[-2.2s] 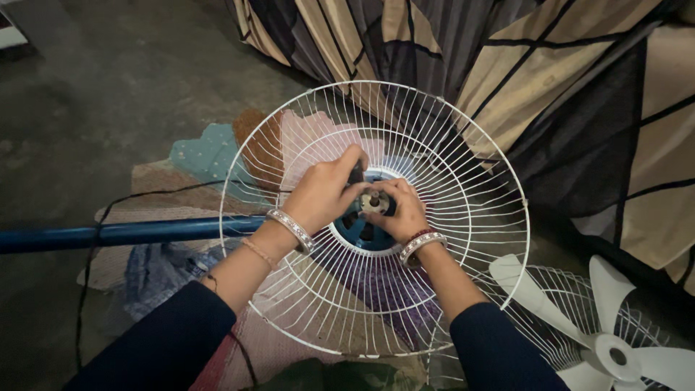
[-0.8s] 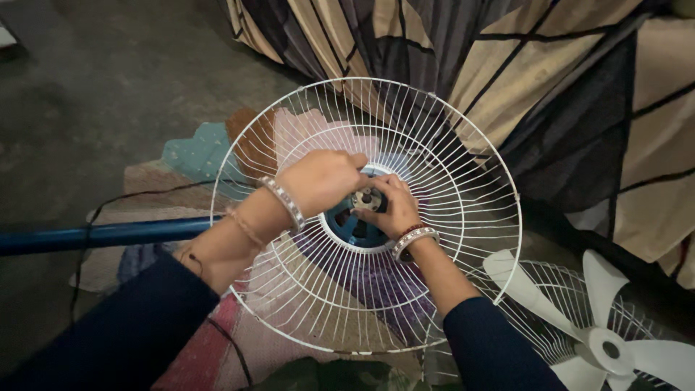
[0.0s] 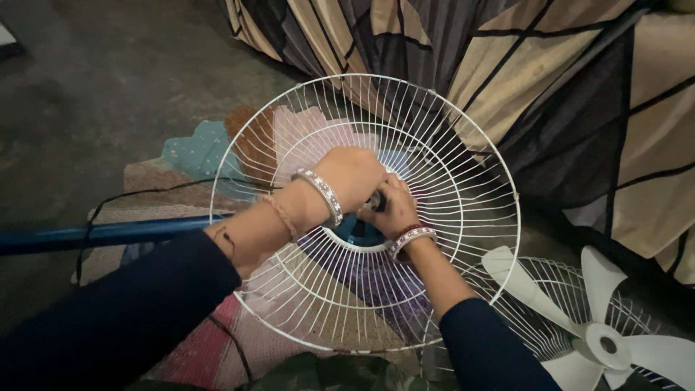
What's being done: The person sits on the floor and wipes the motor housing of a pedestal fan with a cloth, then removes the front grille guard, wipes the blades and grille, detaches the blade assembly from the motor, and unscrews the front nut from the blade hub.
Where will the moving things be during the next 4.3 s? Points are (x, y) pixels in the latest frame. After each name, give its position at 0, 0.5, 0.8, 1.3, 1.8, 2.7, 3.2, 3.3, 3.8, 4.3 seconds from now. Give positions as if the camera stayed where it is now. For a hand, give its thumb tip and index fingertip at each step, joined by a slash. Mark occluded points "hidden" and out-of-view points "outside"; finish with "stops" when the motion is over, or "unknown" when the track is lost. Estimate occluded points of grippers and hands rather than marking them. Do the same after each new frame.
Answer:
black-handled screwdriver: hidden (349, 198) (350, 192) (351, 181) (352, 169) (357, 165) (357, 161) (356, 158) (356, 162) (353, 169)
left hand: (365, 196)/(369, 185) (355, 177)/(362, 154) (356, 183)/(361, 167) (372, 174)/(368, 159) (365, 168)/(346, 161) (370, 171)/(353, 158) (358, 165)/(364, 146) (363, 166)/(355, 152) (356, 173)/(362, 157) (370, 171)/(342, 173)

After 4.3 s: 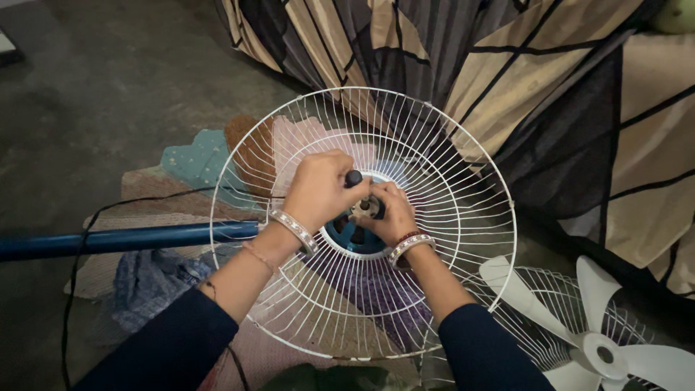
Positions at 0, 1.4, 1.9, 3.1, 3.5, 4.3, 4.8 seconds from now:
left hand: (369, 181)/(342, 182) (366, 174)/(349, 155) (364, 182)/(363, 166) (358, 183)/(365, 161) (368, 174)/(346, 161) (347, 205)/(350, 200) (348, 205)/(349, 196)

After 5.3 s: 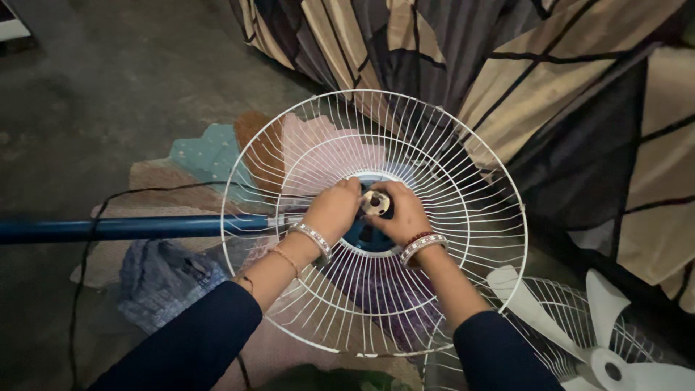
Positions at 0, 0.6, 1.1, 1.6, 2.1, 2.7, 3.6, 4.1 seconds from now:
round metal blade hub: (376, 203) (373, 176) (247, 139) (190, 257) (250, 263) hidden hidden hidden
blue patterned cloth: (168, 282) (168, 282) (168, 282) (168, 282) (168, 282) (171, 281) (337, 174) (327, 178)
left hand: (358, 196)/(352, 191) (335, 178)/(326, 175) (226, 157)/(220, 149) (174, 257)/(177, 252) (238, 251)/(240, 248) (186, 259)/(183, 251) (345, 193)/(349, 176) (333, 179)/(337, 169)
right hand: (368, 220)/(375, 191) (366, 186)/(376, 161) (237, 155)/(244, 120) (186, 266)/(192, 246) (253, 271)/(252, 247) (208, 285)/(200, 257) (355, 203)/(386, 169) (343, 214)/(368, 175)

